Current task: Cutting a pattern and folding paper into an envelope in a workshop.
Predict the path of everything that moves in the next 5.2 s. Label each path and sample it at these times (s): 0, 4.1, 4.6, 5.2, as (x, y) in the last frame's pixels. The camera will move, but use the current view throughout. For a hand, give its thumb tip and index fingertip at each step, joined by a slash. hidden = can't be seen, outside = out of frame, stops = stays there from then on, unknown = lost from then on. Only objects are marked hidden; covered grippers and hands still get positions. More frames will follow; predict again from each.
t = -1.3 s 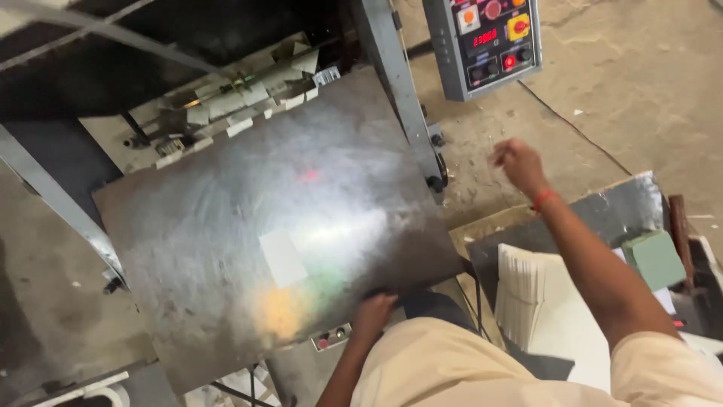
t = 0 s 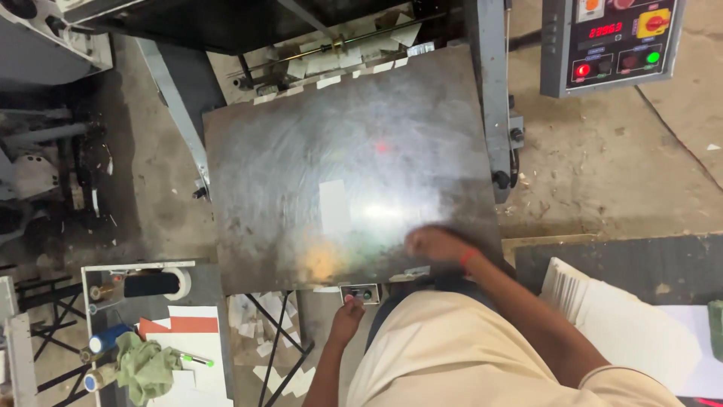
left hand: (362, 308)/(363, 308) (326, 275)/(333, 285) (297, 261)/(308, 261) (328, 279)/(330, 276)

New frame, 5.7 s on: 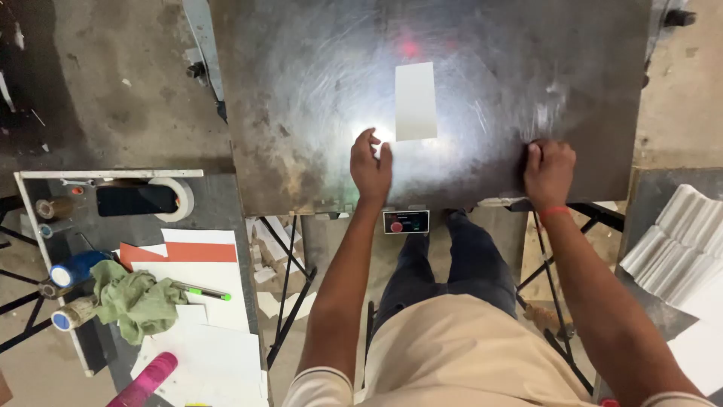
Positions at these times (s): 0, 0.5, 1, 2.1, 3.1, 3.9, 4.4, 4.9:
left hand: (386, 147)/(377, 135) (399, 134)/(376, 118) (399, 138)/(375, 120) (401, 139)/(378, 121) (399, 138)/(377, 120) (405, 140)/(383, 124) (382, 199)/(383, 203) (425, 303)/(421, 303)
right hand: (531, 149)/(535, 153) (525, 151)/(534, 154) (510, 154)/(528, 162) (514, 151)/(528, 159) (513, 151)/(527, 160) (518, 147)/(537, 150) (534, 235)/(531, 232) (630, 379)/(621, 379)

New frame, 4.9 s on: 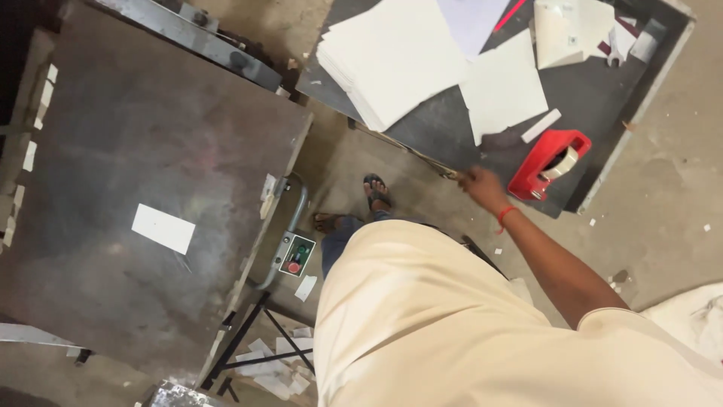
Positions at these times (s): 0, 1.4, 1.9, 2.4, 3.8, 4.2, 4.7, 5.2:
white envelope blank: (503, 87) hidden hidden (222, 227) (252, 212) (260, 235) (267, 239) (246, 246)
left hand: (307, 303)/(309, 304) (342, 335)/(345, 333) (323, 357)/(327, 353) (303, 328)/(309, 323) outside outside outside outside

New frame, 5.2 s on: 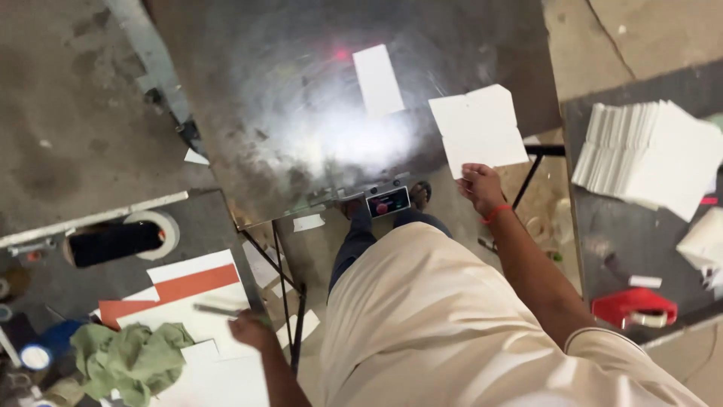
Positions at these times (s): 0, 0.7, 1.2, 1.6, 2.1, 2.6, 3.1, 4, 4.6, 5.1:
white envelope blank: (479, 129) (519, 111) (524, 100) (543, 76) (514, 50) outside outside (506, 21) outside (462, 90)
green utility knife: (223, 311) (452, 123) (554, 139) (593, 123) (574, 104) (639, 39) (648, 37) (595, 59) (588, 90) (518, 123)
left hand: (240, 308)/(244, 307) (486, 136)/(488, 142) (554, 156)/(546, 116) (526, 117)/(524, 105) (489, 77)/(480, 67) (521, 41)/(512, 41) (501, 61)/(478, 89) (484, 62)/(478, 56) (495, 53)/(491, 56) (440, 117)/(428, 113)
right hand: (465, 169)/(465, 166) (525, 149)/(517, 153) (586, 107)/(581, 113) (623, 100)/(610, 108) (595, 79)/(590, 86) outside outside outside/(624, 9) (625, 37)/(621, 40) (542, 95)/(533, 105)

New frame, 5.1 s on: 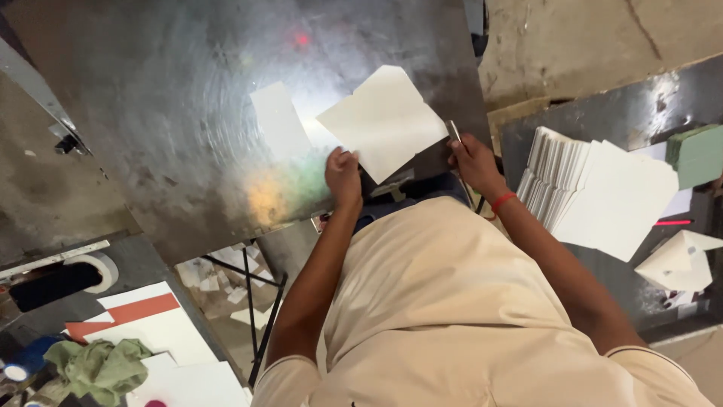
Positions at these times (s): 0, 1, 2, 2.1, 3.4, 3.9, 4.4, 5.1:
white envelope blank: (382, 121) (386, 105) (387, 101) (387, 101) (396, 100) (396, 100) (394, 102) (408, 118)
green utility knife: (460, 147) (441, 113) (441, 108) (441, 108) (434, 108) (442, 123) (440, 126) (448, 99)
left hand: (354, 155)/(344, 147) (416, 136)/(417, 91) (416, 132)/(416, 89) (415, 132)/(416, 89) (422, 131)/(407, 90) (422, 132)/(406, 91) (420, 131)/(404, 91) (384, 148)/(363, 122)
right hand: (457, 141)/(451, 148) (437, 118)/(445, 123) (442, 122)/(445, 122) (442, 123)/(446, 123) (431, 114)/(439, 117) (444, 134)/(449, 133) (443, 136)/(448, 134) (445, 107)/(452, 112)

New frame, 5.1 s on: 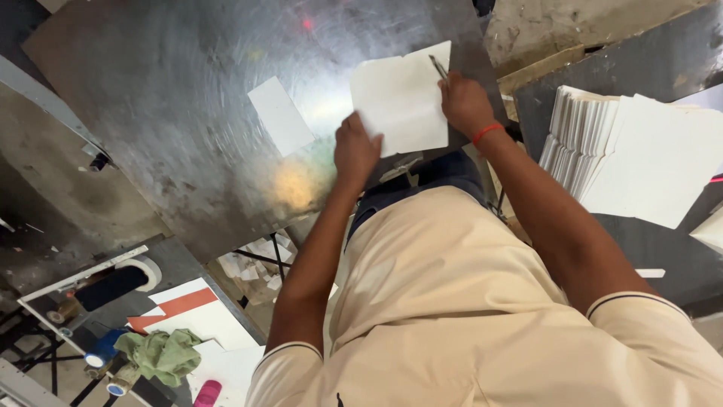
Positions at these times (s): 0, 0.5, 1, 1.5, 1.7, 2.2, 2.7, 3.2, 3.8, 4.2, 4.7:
white envelope blank: (401, 102) (407, 96) (409, 97) (409, 97) (409, 97) (411, 102) (410, 98) (421, 95) (421, 94) (411, 106) (411, 116)
green utility knife: (443, 75) (429, 75) (428, 72) (424, 73) (425, 74) (435, 87) (416, 81) (413, 98) (417, 108) (431, 95) (433, 93)
left hand: (380, 137)/(354, 112) (410, 115)/(393, 75) (411, 121)/(392, 68) (412, 122)/(394, 64) (412, 123)/(393, 63) (410, 126)/(392, 72) (397, 112)/(387, 71) (384, 95)/(400, 70) (387, 105)/(396, 69) (398, 96)/(377, 59) (394, 96)/(396, 82)
right hand: (440, 84)/(449, 88) (429, 83)/(438, 83) (427, 82)/(437, 81) (424, 83)/(433, 81) (426, 83)/(435, 83) (431, 96)/(442, 97) (411, 90)/(423, 96) (406, 94)/(415, 97) (409, 105)/(419, 109) (426, 101)/(435, 109) (433, 99)/(440, 105)

